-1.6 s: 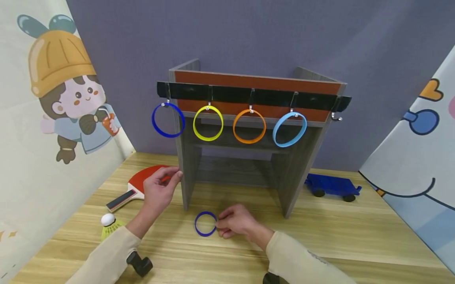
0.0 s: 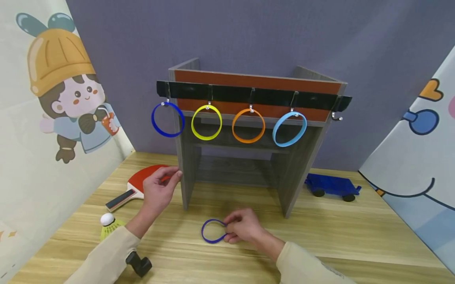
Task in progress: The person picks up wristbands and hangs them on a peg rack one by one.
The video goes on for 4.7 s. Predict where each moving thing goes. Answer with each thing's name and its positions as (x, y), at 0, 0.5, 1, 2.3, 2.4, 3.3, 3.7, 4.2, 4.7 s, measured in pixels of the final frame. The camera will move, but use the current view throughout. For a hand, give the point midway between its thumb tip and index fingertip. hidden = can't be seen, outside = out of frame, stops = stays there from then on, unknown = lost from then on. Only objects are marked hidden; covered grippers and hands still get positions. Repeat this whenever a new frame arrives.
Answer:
dark blue silicone wristband: (214, 231) (223, 231) (235, 231) (299, 175) (306, 170) (344, 129) (342, 128) (337, 131) (326, 131)
right hand: (226, 230) (236, 227) (250, 228) (317, 180) (326, 176) (363, 141) (359, 140) (350, 142) (345, 148)

